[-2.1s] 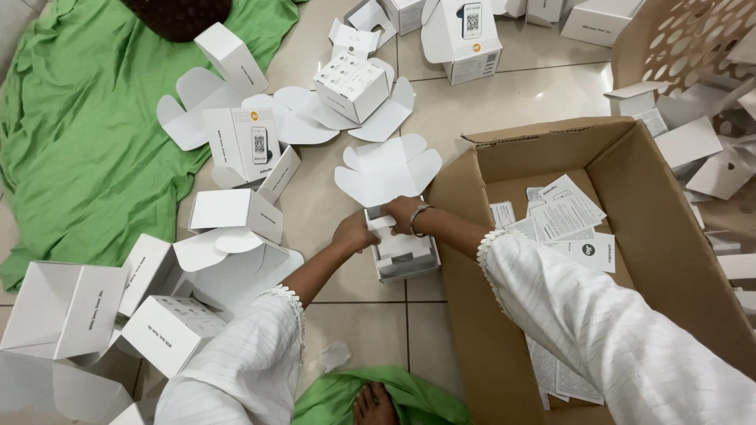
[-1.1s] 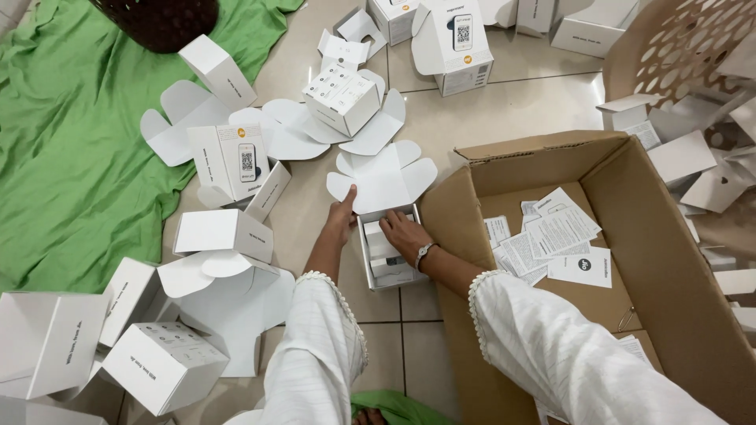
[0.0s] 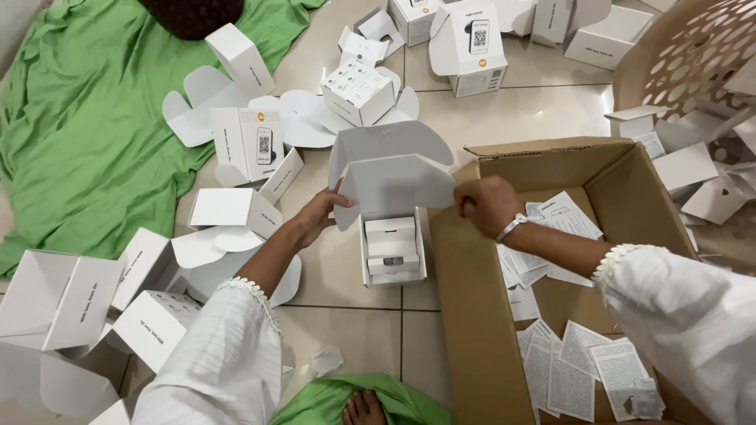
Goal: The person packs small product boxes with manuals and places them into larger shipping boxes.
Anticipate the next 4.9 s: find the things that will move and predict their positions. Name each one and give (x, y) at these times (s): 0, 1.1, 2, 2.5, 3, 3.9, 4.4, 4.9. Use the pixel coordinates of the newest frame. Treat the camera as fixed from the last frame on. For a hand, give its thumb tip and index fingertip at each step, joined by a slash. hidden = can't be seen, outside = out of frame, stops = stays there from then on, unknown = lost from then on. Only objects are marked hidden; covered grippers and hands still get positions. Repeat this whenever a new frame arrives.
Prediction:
white product box with QR code lid: (392, 236) (385, 244) (381, 269) (380, 265) (381, 228) outside hidden hidden
left hand: (351, 201)/(344, 187) (345, 208)/(363, 212) (368, 246)/(354, 226) (364, 236)/(366, 243) (358, 201)/(356, 211) (380, 138)/(372, 146) (400, 153)/(386, 159) (303, 216)/(283, 197)
right hand: (464, 205)/(460, 209) (424, 220)/(413, 212) (401, 252)/(403, 222) (384, 260)/(399, 238) (392, 226)/(412, 185) outside (531, 59)/(516, 66) (356, 199)/(354, 197)

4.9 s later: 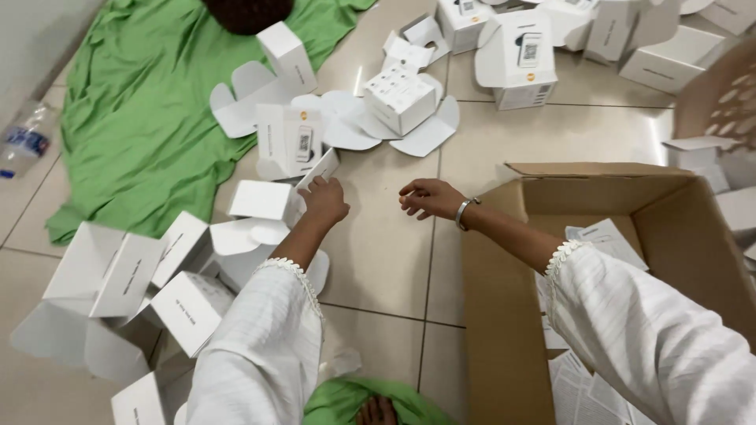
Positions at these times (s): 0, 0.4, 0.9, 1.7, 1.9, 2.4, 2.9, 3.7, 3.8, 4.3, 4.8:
white product box with open flaps: (267, 205) (267, 199) (329, 213) (466, 168) (428, 244) stops
bunch of paper manuals with round logo: (605, 242) (605, 242) (605, 242) (605, 242) (605, 242) (605, 242) (622, 258) (616, 262) (616, 262) (616, 258) (609, 247)
left hand: (347, 209)/(330, 188) (301, 212)/(307, 195) (345, 192)/(362, 189) (467, 239)/(454, 233) (414, 285)/(408, 279) (501, 326)/(502, 321) (578, 271)/(588, 261) (593, 250)/(591, 251) (592, 250)/(591, 251) (585, 254)/(589, 241) (586, 241)/(588, 232)
right hand: (403, 199)/(400, 196) (376, 234)/(378, 231) (396, 234)/(412, 194) (442, 273)/(434, 270) (489, 284)/(476, 281) (612, 266)/(607, 250) (609, 299)/(613, 253) (624, 252)/(616, 262) (625, 261)/(618, 268) (633, 288)/(639, 281) (622, 277)/(623, 273)

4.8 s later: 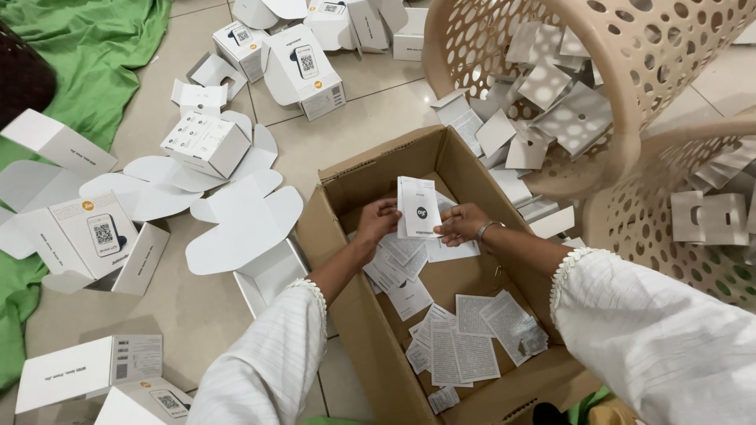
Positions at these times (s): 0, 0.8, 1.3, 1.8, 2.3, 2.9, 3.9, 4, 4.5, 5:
white product box with open flaps: (268, 274) (268, 274) (268, 274) (268, 274) (268, 274) (268, 274) (287, 283) (284, 289) (272, 317) (272, 317)
bunch of paper manuals with round logo: (417, 209) (385, 179) (378, 180) (376, 186) (383, 199) (303, 211) (279, 322) stops
small white packet: hidden hidden hidden hidden (413, 186) (322, 212) (295, 325) (295, 325) hidden hidden
left hand: (400, 211)/(401, 203) (378, 188)/(373, 188) (372, 192)/(367, 192) (370, 197)/(365, 197) (373, 200)/(374, 202) (298, 205)/(303, 215) (230, 253)/(212, 263) (234, 247)/(200, 246) (431, 181)/(428, 158) (579, 251)/(588, 231)
right hand: (436, 228)/(439, 224) (411, 243)/(385, 230) (411, 233)/(410, 225) (405, 218)/(402, 217) (411, 191)/(419, 183) (316, 213)/(324, 210) (293, 219)/(303, 193) (288, 221)/(296, 193) (449, 192)/(451, 177) (580, 332)/(559, 281)

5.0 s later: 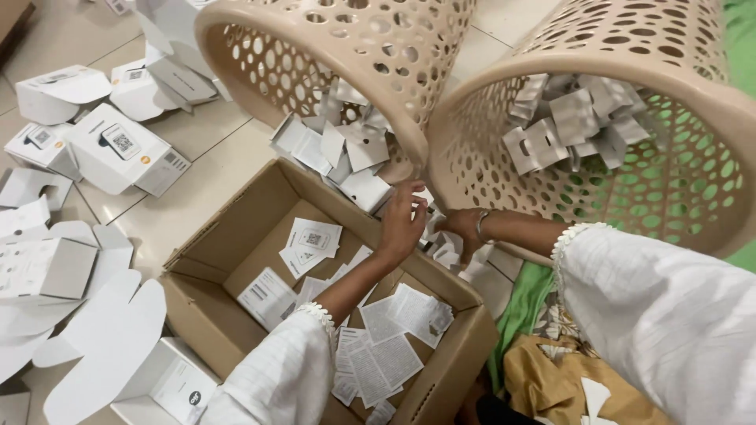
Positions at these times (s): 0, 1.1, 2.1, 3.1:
folded white cardboard insert: (444, 246) (190, 281) (200, 360) (189, 379)
left hand: (421, 202)/(420, 183) (171, 270)/(149, 252) (192, 356)/(185, 329) (185, 358)/(173, 338)
right hand: (465, 267)/(437, 231) (196, 288)/(186, 246) (210, 344)/(208, 322) (219, 365)/(186, 360)

